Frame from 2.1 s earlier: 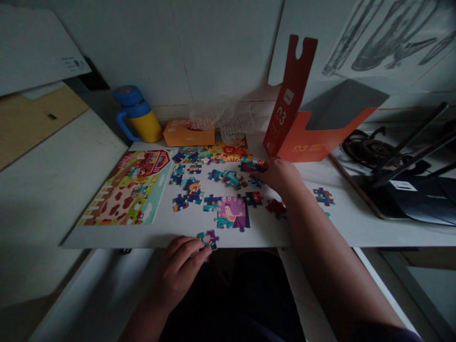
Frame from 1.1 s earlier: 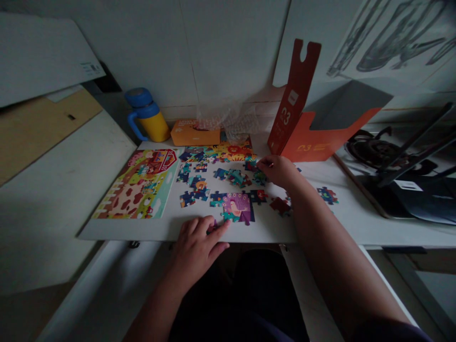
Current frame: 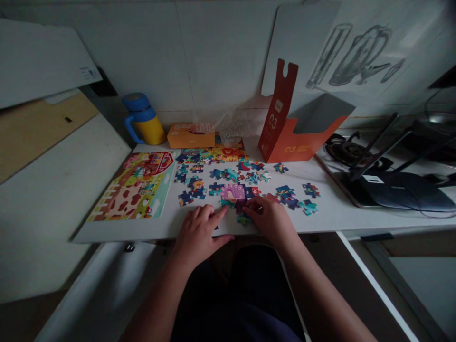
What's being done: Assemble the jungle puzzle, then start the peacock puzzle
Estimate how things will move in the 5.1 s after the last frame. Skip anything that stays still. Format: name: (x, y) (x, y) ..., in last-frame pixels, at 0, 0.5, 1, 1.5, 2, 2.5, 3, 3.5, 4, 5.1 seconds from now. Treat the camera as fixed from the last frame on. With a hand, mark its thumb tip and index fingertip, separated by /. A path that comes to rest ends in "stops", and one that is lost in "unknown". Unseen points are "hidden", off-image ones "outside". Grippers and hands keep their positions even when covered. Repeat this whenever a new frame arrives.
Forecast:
teal puzzle piece: hidden hidden hidden hidden (247, 176) (254, 190) (261, 195) (268, 195) (263, 202) (240, 214)
right hand: (245, 208)/(246, 209) (240, 225)/(236, 210) (239, 229)/(234, 212) (232, 180)/(231, 172) (246, 180)/(245, 171) (257, 195)/(254, 184) (266, 203)/(259, 192) (276, 203)/(270, 191) (268, 213)/(267, 199) (244, 211)/(247, 215)

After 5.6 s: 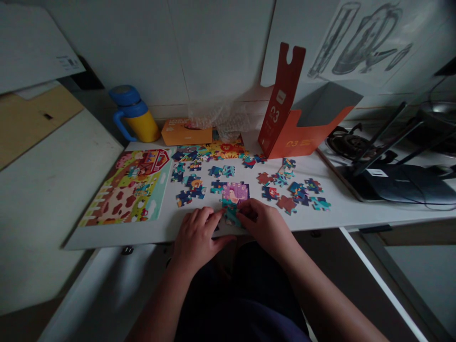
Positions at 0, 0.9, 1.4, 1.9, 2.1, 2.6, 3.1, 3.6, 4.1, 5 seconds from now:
left hand: (232, 236)/(223, 213) (227, 228)/(220, 216) (228, 231)/(225, 212) (232, 237)/(230, 215) (233, 240)/(232, 215) (235, 245)/(234, 215) (235, 245)/(234, 216) (235, 243)/(233, 215) (233, 241)/(232, 214) (233, 240)/(233, 213)
right hand: (239, 216)/(239, 213) (233, 211)/(232, 212) (255, 198)/(252, 198) (249, 209)/(248, 210) (249, 209)/(247, 210) (247, 211)/(246, 210) (245, 216)/(244, 211) (242, 230)/(240, 215) (242, 228)/(240, 215) (243, 229)/(241, 220)

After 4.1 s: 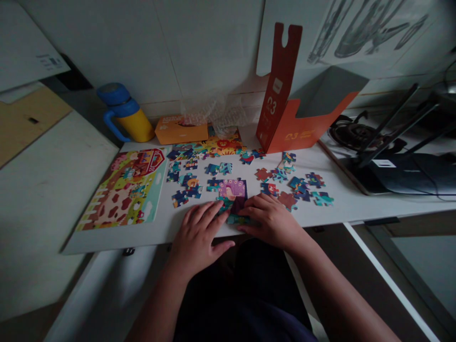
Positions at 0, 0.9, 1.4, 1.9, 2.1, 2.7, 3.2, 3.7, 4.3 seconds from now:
left hand: (231, 240)/(229, 213) (231, 239)/(230, 212) (232, 241)/(230, 214) (232, 239)/(227, 205) (233, 239)/(226, 205) (234, 243)/(226, 209) (219, 236)/(208, 211) (203, 232)/(199, 217) (204, 226)/(199, 212)
right hand: (240, 228)/(238, 214) (241, 228)/(239, 219) (241, 229)/(238, 218) (241, 229)/(239, 217) (241, 229)/(239, 218) (245, 215)/(244, 216) (245, 215)/(244, 216) (245, 215)/(245, 216) (297, 185)/(298, 174)

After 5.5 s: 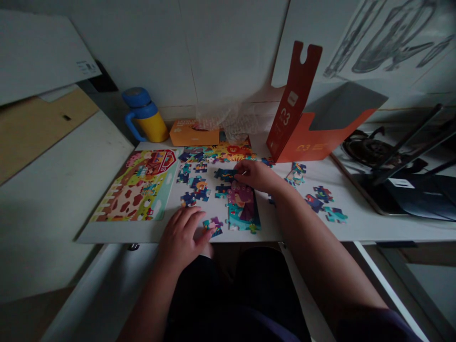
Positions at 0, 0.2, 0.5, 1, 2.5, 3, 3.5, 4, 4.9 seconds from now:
left hand: (210, 227)/(207, 215) (211, 228)/(207, 215) (209, 228)/(207, 215) (210, 228)/(207, 215) (210, 228)/(207, 215) (216, 238)/(209, 216) (212, 240)/(209, 225) stops
right hand: (237, 177)/(235, 174) (239, 180)/(233, 173) (241, 180)/(235, 174) (233, 173)/(224, 170) (236, 182)/(232, 175) (236, 174)/(236, 174) (236, 172)/(238, 174) (236, 172)/(237, 175) (249, 157)/(250, 164)

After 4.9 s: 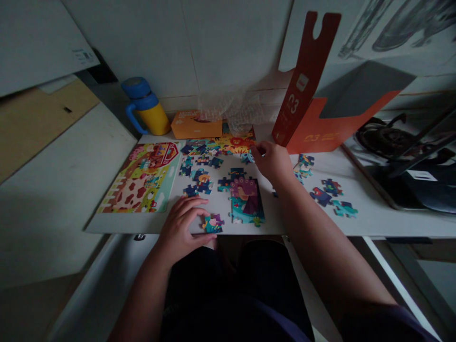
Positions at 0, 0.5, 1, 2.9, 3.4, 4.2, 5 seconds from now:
purple and teal puzzle piece: (212, 222) (212, 223) (212, 222) (212, 226) (210, 223) (151, 190) hidden
left hand: (213, 232)/(209, 218) (213, 233)/(209, 218) (213, 233)/(209, 218) (214, 233)/(208, 220) (210, 231)/(204, 219) (160, 192)/(150, 185) (216, 153)/(217, 147)
right hand: (253, 148)/(254, 155) (255, 148)/(256, 156) (254, 149)/(255, 157) (251, 336)/(235, 324) (314, 219)/(310, 211) (301, 195)/(305, 187) (301, 195)/(306, 187)

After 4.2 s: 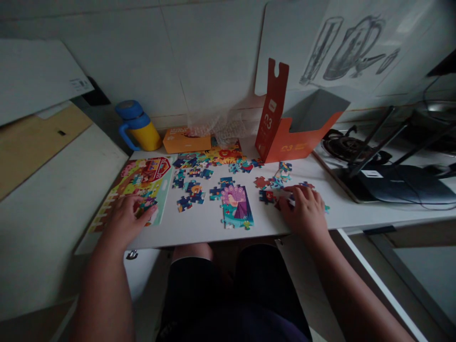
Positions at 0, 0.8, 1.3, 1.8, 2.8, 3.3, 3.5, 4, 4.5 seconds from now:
white and lilac puzzle piece: hidden hidden (198, 162) (207, 217) (208, 220) (196, 222) (198, 219) (202, 217) (194, 218)
left hand: (154, 206)/(145, 200) (207, 165)/(207, 160) (208, 165)/(202, 170) (212, 219)/(206, 207) (206, 221)/(204, 213) (192, 223)/(192, 215) (195, 221)/(193, 213) (203, 230)/(206, 225) (200, 230)/(203, 228)
right hand: (283, 198)/(286, 191) (283, 198)/(287, 191) (283, 198)/(287, 192) (283, 199)/(285, 194) (283, 198)/(285, 198) stops

